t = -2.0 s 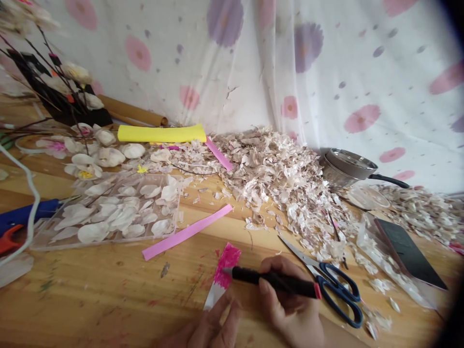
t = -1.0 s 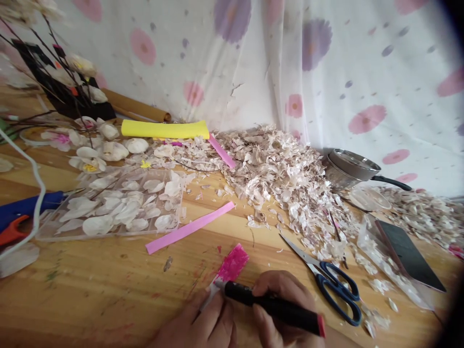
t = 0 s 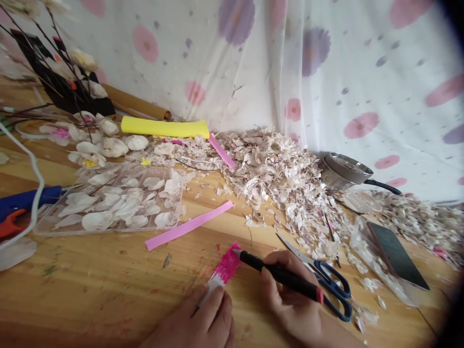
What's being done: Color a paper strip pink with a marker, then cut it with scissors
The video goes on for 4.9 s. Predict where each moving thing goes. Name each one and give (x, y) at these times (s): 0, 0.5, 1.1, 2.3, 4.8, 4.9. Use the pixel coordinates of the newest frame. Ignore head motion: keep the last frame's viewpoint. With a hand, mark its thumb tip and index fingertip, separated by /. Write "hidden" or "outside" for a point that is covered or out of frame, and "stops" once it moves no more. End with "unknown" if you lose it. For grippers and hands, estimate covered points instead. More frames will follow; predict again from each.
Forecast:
black marker with pink end: (278, 275) (278, 269) (285, 266) (282, 273) (287, 276) (283, 306)
left hand: (228, 329)/(227, 314) (231, 324)/(227, 318) (233, 329)/(228, 318) (224, 338)/(230, 318) (225, 346)/(230, 323) (229, 340)/(230, 319)
right hand: (265, 259)/(267, 259) (265, 260)/(266, 260) (268, 259)/(270, 258) (269, 266)/(271, 268) (272, 278)/(271, 277) (271, 284)/(270, 282)

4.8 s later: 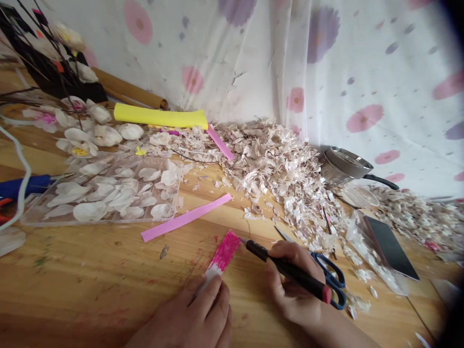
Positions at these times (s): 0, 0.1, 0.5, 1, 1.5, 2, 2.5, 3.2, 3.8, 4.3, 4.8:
black marker with pink end: (286, 269) (281, 298) (287, 270) (290, 271) (286, 274) (271, 282) (279, 279) (273, 277) (281, 265) (272, 282) (276, 287)
left hand: (222, 335)/(227, 312) (226, 329)/(227, 309) (230, 327)/(224, 312) (230, 325)/(226, 310) (229, 327)/(226, 311) (230, 328)/(227, 305) (227, 326)/(224, 308) (225, 332)/(227, 300) unknown
right hand: (270, 271)/(270, 270) (270, 277)/(268, 275) (270, 275)/(269, 274) (274, 269)/(275, 268) (272, 273)/(271, 272) (259, 278)/(258, 276) (264, 278)/(262, 278) (262, 278)/(258, 276) (258, 260)/(259, 261) (242, 281)/(242, 280) (246, 274)/(249, 272)

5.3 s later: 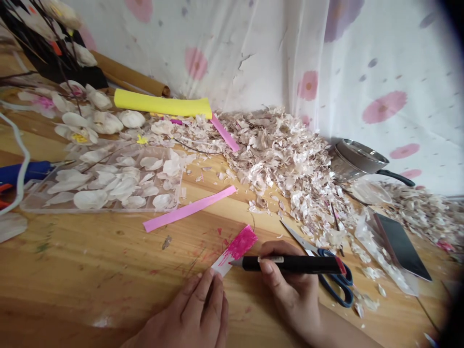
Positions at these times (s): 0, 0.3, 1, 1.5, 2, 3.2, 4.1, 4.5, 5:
black marker with pink end: (289, 264) (280, 265) (292, 262) (283, 288) (294, 270) (290, 256) (288, 260) (292, 256) (288, 276)
right hand: (260, 260)/(260, 260) (248, 269)/(247, 266) (250, 262)/(251, 260) (244, 267)/(247, 267) (250, 258)/(252, 258) (248, 260)/(250, 261) (247, 260)/(250, 260) (252, 257)/(253, 256) (246, 266)/(247, 263)

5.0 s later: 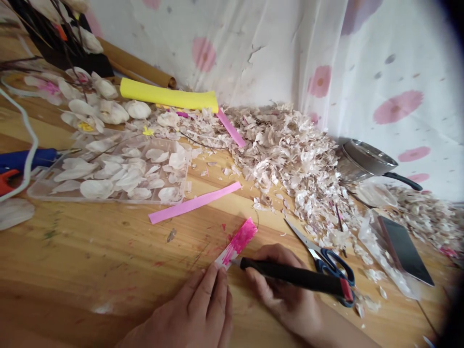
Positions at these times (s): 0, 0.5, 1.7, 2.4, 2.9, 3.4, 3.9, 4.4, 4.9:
black marker with pink end: (292, 275) (298, 253) (285, 271) (295, 276) (285, 270) (289, 292) (286, 266) (279, 299) (292, 279)
left hand: (221, 319)/(229, 292) (219, 322)/(231, 295) (216, 311)/(224, 284) (213, 305)/(224, 280) (212, 308)/(226, 282) (212, 306)/(225, 280) (210, 313)/(224, 289) (212, 315)/(223, 288) (210, 317)/(223, 291)
right hand: (249, 262)/(251, 259) (257, 252)/(259, 252) (246, 276)/(247, 269) (247, 266)/(247, 263) (246, 263)/(244, 255) (243, 271)/(242, 262) (250, 256)/(246, 251) (240, 274)/(240, 264) (249, 261)/(248, 257)

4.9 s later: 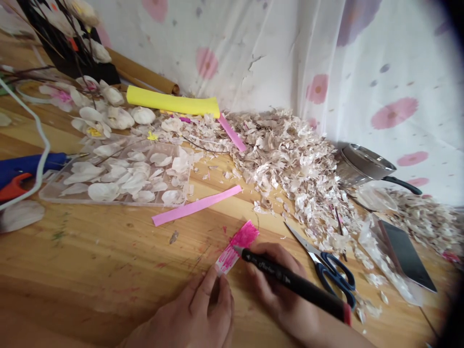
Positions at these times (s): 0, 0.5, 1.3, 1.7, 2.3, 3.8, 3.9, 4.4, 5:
black marker with pink end: (291, 281) (286, 280) (287, 301) (288, 288) (289, 287) (303, 288) (293, 289) (294, 294) (290, 287)
left hand: (210, 319)/(223, 294) (218, 313)/(225, 284) (212, 314)/(223, 286) (211, 315)/(223, 289) (214, 313)/(225, 286) (214, 324)/(226, 293) stops
right hand: (249, 263)/(248, 259) (248, 267)/(246, 263) (246, 271)/(245, 267) (250, 266)/(248, 264) (249, 270)/(248, 266) (253, 267)/(253, 265) (250, 271)/(251, 271) (250, 266)/(247, 262) (251, 263)/(247, 260)

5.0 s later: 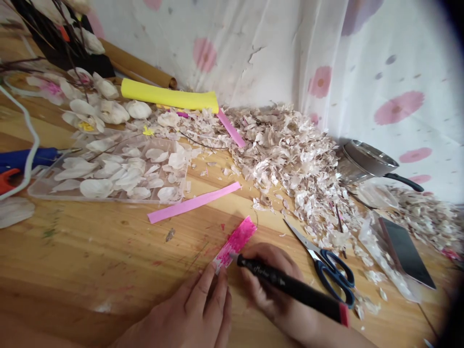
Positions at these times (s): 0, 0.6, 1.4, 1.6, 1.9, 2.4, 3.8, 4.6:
black marker with pink end: (289, 285) (288, 290) (272, 268) (267, 275) (271, 268) (254, 302) (301, 244) (287, 263)
short white paper strip colored pink: (234, 245) (236, 245) (225, 243) (220, 224) (224, 225) (228, 234) (228, 266) (228, 266)
left hand: (210, 322)/(224, 292) (214, 319)/(225, 289) (222, 310)/(234, 291) (227, 314)/(239, 306) (221, 261)/(229, 247) (218, 262)/(229, 248) (222, 316)/(233, 297) (227, 309)/(229, 295)
right hand: (249, 261)/(245, 258) (246, 266)/(244, 263) (257, 246)/(247, 228) (253, 255)/(239, 235) (257, 252)/(250, 224) (249, 285)/(234, 264) (261, 248)/(265, 248) (246, 257)/(247, 254)

